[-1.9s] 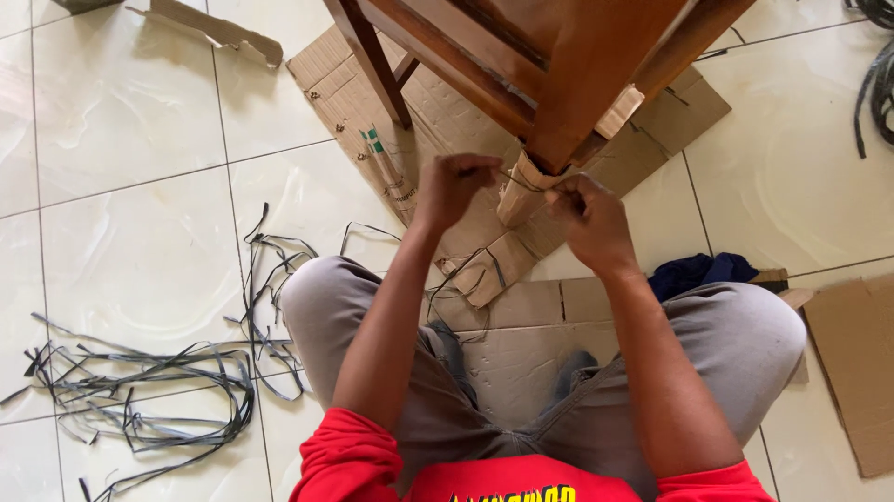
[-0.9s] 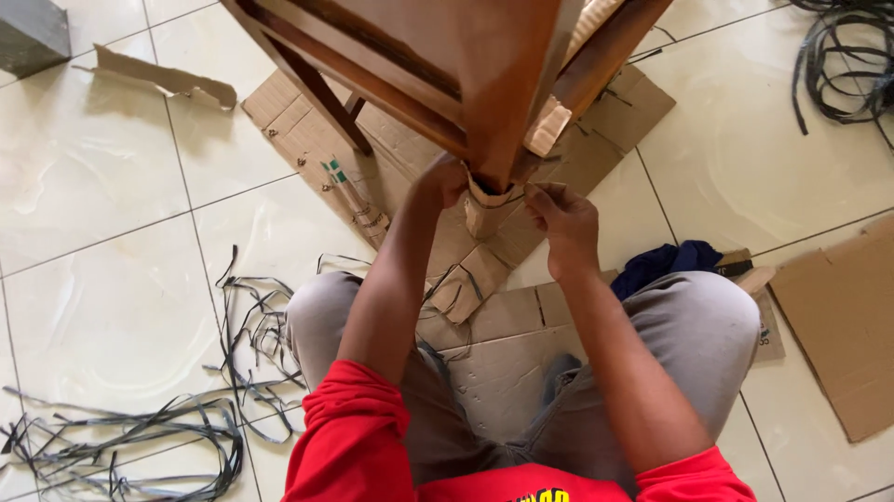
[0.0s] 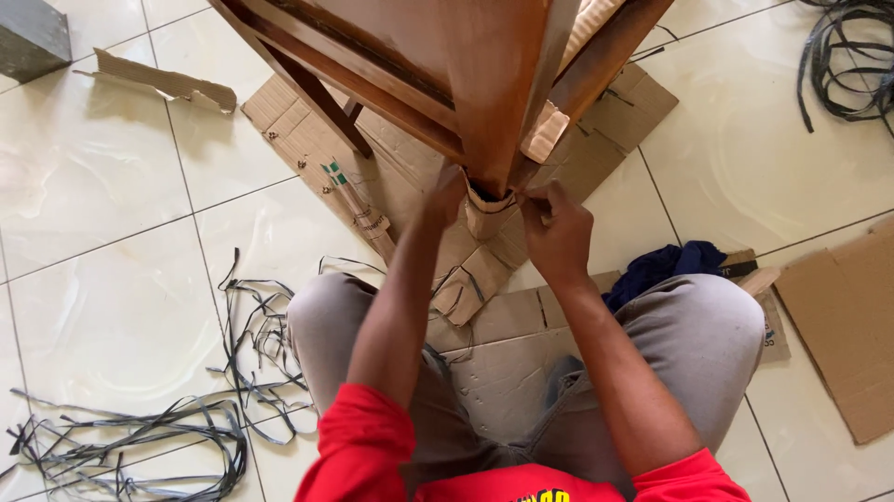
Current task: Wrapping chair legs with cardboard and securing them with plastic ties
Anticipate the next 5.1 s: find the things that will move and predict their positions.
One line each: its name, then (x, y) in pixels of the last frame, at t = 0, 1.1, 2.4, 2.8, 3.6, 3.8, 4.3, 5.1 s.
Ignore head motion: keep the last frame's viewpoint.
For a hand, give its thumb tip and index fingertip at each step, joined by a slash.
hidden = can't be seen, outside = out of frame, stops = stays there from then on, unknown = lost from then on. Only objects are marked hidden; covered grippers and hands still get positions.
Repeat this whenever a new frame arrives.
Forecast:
left hand: (478, 164)/(476, 148) (514, 206)/(477, 202) (508, 218)/(502, 226) (501, 215)/(491, 220) (492, 220)/(495, 222) (499, 221)/(500, 224) (505, 219)/(507, 225) (506, 229)/(510, 224)
right hand: (523, 198)/(529, 198) (526, 223)/(531, 226) (523, 219)/(530, 217) (516, 223)/(520, 220) (510, 226)/(517, 224) (509, 228)/(516, 227) (514, 227)/(524, 228) (537, 220)/(544, 220)

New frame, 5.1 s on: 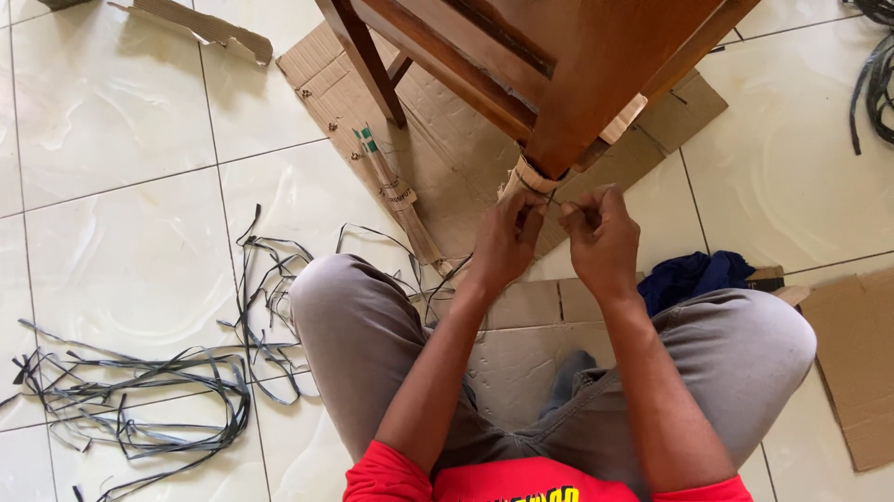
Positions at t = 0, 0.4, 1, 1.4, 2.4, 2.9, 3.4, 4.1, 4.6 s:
right hand: (573, 206)/(581, 207) (567, 213)/(545, 198) (553, 206)/(548, 202) (553, 207)/(549, 204) (550, 207)/(545, 199) (547, 207)/(552, 205) (549, 205)/(542, 197) (552, 213)/(543, 205) (561, 207)/(557, 205)

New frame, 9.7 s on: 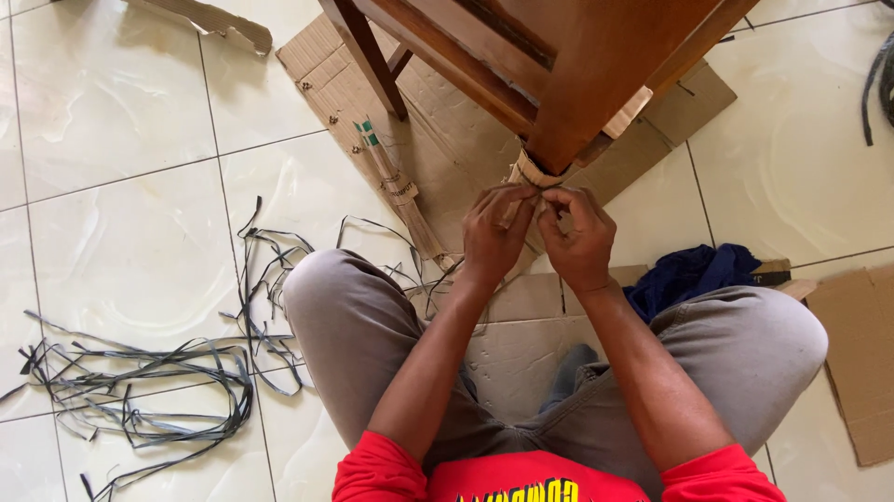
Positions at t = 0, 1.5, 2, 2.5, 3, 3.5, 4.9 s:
left hand: (531, 198)/(534, 192) (531, 193)/(536, 192) (559, 204)/(550, 207) (555, 196)/(553, 200) (554, 199)/(552, 201) (494, 207)/(492, 201) (452, 255)/(453, 250)
right hand: (551, 204)/(545, 196) (578, 198)/(574, 195) (569, 204)/(567, 204) (563, 206)/(562, 213) (550, 218)/(554, 221) (525, 227)/(530, 226) (514, 266)/(509, 245)

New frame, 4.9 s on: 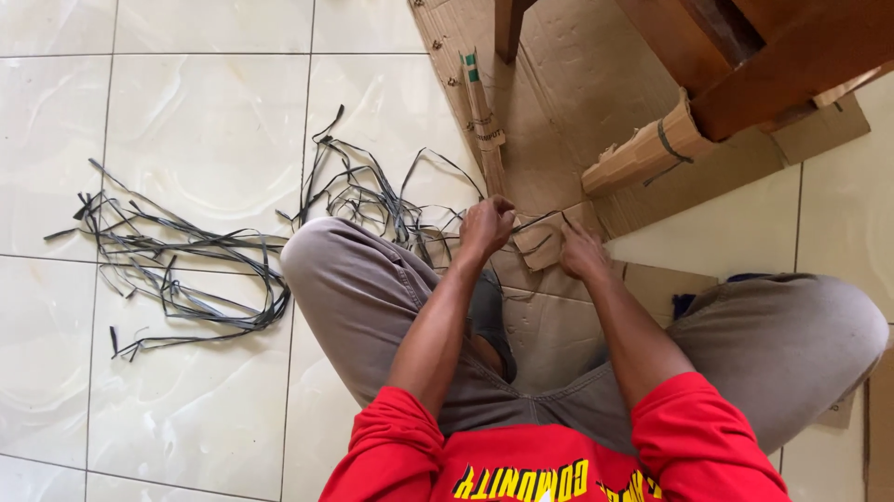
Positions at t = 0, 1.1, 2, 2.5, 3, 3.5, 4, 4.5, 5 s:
black plastic tie strip: (539, 219) (541, 191) (537, 200) (532, 203) (552, 203) (563, 178) (536, 201) (516, 210) (479, 219)
left hand: (512, 215)/(512, 212) (556, 203)/(551, 199) (500, 180)/(499, 199) (502, 256)/(500, 250) (491, 176)/(481, 171) (504, 193)/(500, 182) (535, 232)/(539, 223) (461, 242)/(456, 236) (438, 186)/(436, 173)
right hand: (563, 246)/(562, 224) (587, 237)/(590, 239) (539, 212)/(539, 223) (539, 218)/(543, 213) (555, 200)/(552, 208) (564, 178)/(567, 166) (535, 199)/(536, 189) (517, 198)/(522, 190) (486, 235)/(481, 228)

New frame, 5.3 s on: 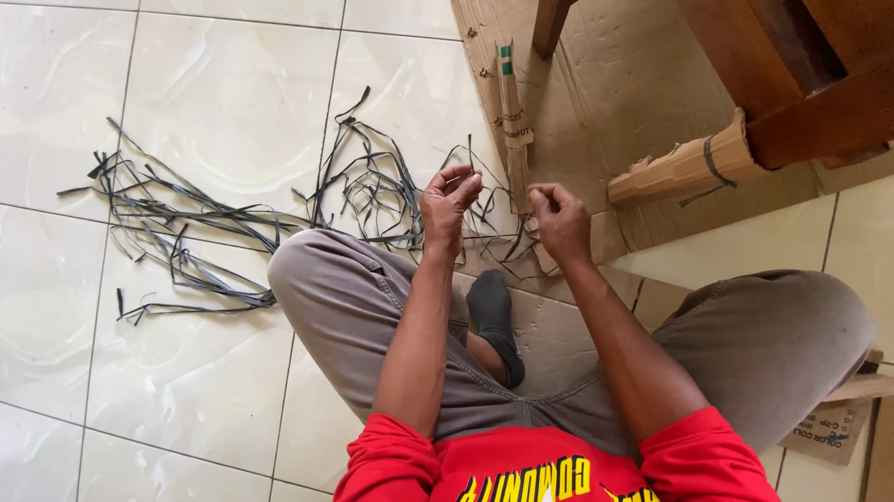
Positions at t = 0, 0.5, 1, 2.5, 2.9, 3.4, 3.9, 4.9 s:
black plastic tie strip: (520, 230) (520, 217) (631, 249) (660, 194) (660, 192) (646, 194) (641, 192) (622, 183)
left hand: (478, 177)/(466, 167) (519, 181)/(508, 173) (598, 178)/(590, 161) (636, 192)/(658, 132) (620, 168)/(646, 142) (591, 154)/(592, 150) (610, 180)/(610, 177) (614, 203)/(618, 197)
right hand: (536, 195)/(530, 190) (527, 205)/(527, 200) (649, 224)/(644, 227) (642, 194)/(648, 162) (641, 200)/(652, 161) (641, 196)/(660, 177) (653, 194)/(667, 184) (613, 212)/(609, 213)

